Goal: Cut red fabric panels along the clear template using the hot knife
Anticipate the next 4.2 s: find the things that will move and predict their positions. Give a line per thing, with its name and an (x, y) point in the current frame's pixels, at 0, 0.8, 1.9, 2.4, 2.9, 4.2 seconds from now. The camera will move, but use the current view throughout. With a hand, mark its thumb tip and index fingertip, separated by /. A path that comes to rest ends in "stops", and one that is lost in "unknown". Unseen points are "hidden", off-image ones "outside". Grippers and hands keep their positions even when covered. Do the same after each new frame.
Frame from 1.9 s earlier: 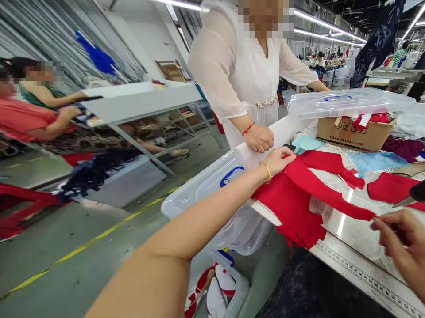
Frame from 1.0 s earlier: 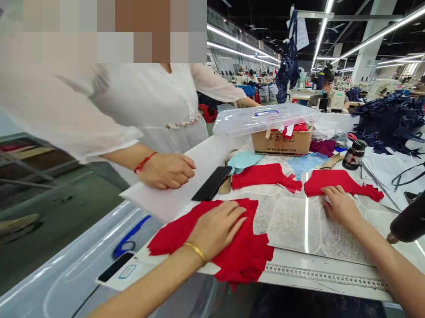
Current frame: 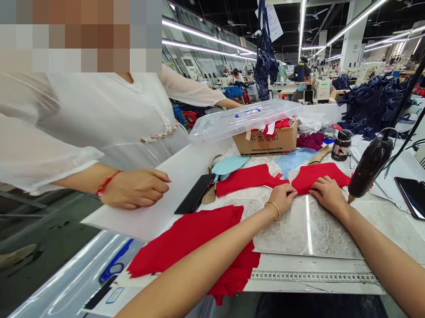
red fabric panel: (319, 176) (303, 212) (297, 225) (305, 224) (305, 224) (300, 220)
sheer translucent panel: (247, 178) (247, 178) (247, 178) (247, 178) (247, 178) (262, 175)
left hand: (300, 192)/(298, 187) (268, 189)/(268, 196) (270, 235)/(284, 224) (269, 214)/(280, 210) (286, 186)/(285, 179) (252, 171)/(254, 175)

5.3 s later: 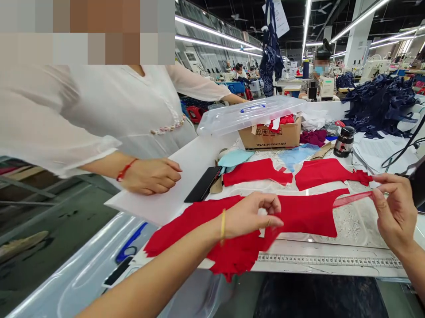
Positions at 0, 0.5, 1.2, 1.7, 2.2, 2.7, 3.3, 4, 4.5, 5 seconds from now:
black hot knife: (419, 184) (419, 184) (419, 184) (377, 154) (380, 153) (381, 152) (378, 151) (402, 163) (395, 190) (392, 191)
sheer translucent panel: (309, 212) (304, 221) (299, 211) stops
left hand: (287, 221)/(273, 219) (289, 210)/(272, 212) (303, 218)/(307, 203) (352, 223)/(347, 199) (355, 224)/(348, 199) (355, 226)/(348, 198) (355, 226)/(350, 199) (335, 239)/(339, 210) (324, 261)/(323, 220) (326, 261)/(324, 217)
right hand: (374, 190)/(371, 195) (348, 190)/(350, 195) (352, 196)/(354, 200) (354, 161)/(364, 159) (354, 156)/(369, 156) (356, 156)/(370, 156) (354, 156)/(368, 158) (359, 170)/(370, 159) (346, 195)/(357, 183) (340, 199)/(351, 191)

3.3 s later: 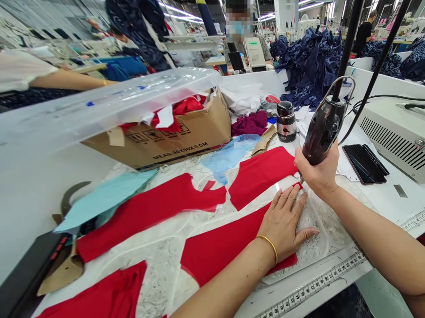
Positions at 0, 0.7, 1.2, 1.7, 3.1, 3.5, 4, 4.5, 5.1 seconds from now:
black hot knife: (323, 131) (352, 146) (352, 197) (348, 198) (213, 264) (230, 264) (262, 247) (297, 234) (325, 230)
left hand: (317, 228)/(307, 193) (290, 290)/(291, 232) (287, 309)/(277, 244) (289, 306)/(276, 244) (196, 303)/(226, 266) (188, 308)/(224, 266) (184, 309)/(223, 266) (182, 310)/(222, 265) (178, 309)/(219, 266)
right hand: (293, 146)/(312, 145) (300, 173)/(313, 151) (283, 238)/(299, 206) (276, 242)/(291, 221) outside/(137, 277) outside/(145, 292) (188, 292)/(178, 291) (218, 280)/(231, 265) (252, 271)/(273, 251)

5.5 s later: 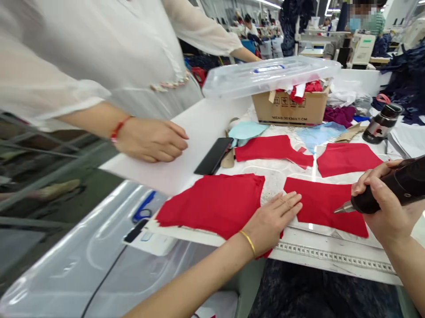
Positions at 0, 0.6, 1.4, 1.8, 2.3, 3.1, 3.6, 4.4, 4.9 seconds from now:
black hot knife: (395, 187) (355, 163) (317, 141) (316, 144) (331, 151) (338, 167) (348, 155) (359, 142) (386, 143)
left hand: (278, 217)/(302, 206) (283, 221)/(299, 208) (284, 224)/(301, 208) (287, 222)/(301, 208) (289, 232)/(302, 221) (285, 240)/(302, 227) (301, 208)/(302, 196) (298, 205)/(301, 194) (296, 203)/(301, 194)

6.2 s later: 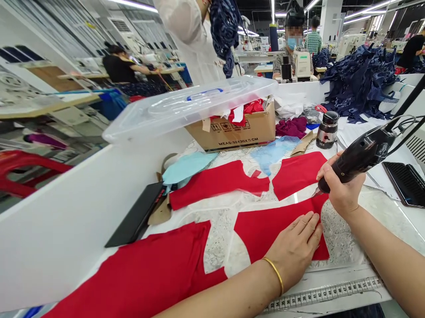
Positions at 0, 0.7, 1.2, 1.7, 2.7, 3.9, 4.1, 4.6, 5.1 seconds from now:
black hot knife: (359, 155) (363, 153) (362, 150) (348, 143) (351, 151) stops
red fabric panel: (279, 230) (279, 230) (279, 230) (290, 229) (184, 250) (136, 279) stops
sheer translucent panel: (279, 231) (279, 231) (279, 231) (290, 231) (171, 267) hidden hidden hidden hidden
red fabric panel: (297, 174) (297, 174) (297, 174) (297, 174) (297, 174) (297, 174) (297, 174) (306, 186) (300, 208)
left hand: (314, 240)/(322, 225) (312, 240)/(323, 226) (316, 240)/(322, 225) (262, 219)/(259, 222) (123, 247)/(141, 240) (260, 216)/(263, 215) (275, 200)/(276, 204) (265, 266)/(272, 256) (285, 274)/(294, 240)
right hand: (321, 162)/(334, 159) (328, 158)/(343, 154) (336, 152)/(352, 151) (335, 153)/(354, 149) (254, 211)/(259, 212) (312, 207)/(309, 207) (315, 203)/(311, 204) (327, 206)/(322, 209) (361, 210)/(356, 213)

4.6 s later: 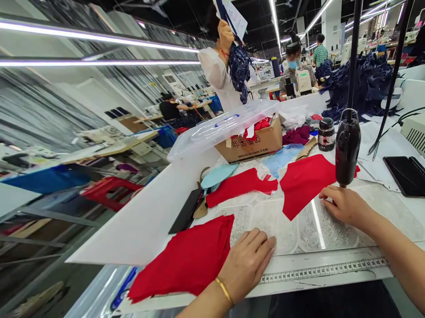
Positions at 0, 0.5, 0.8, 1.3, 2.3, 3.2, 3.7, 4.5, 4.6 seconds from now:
red fabric panel: (307, 184) (300, 201) (292, 212) (303, 214) stops
sheer translucent panel: (239, 185) (239, 185) (239, 185) (239, 185) (239, 186) (290, 216) (300, 215) stops
left hand: (273, 246)/(279, 241) (289, 254)/(295, 226) (264, 267)/(271, 238) (265, 245)/(277, 229) (270, 191)/(272, 194) (249, 229)/(255, 229) (260, 231)/(270, 231) (261, 232)/(275, 228) (265, 235)/(283, 227)
right hand: (326, 199)/(322, 202) (358, 202)/(355, 205) (358, 204)/(346, 197) (365, 227)/(362, 219) (286, 194)/(284, 191) (350, 213)/(339, 211) (361, 212)/(353, 210) (371, 213)/(361, 211) (371, 200)/(360, 183)

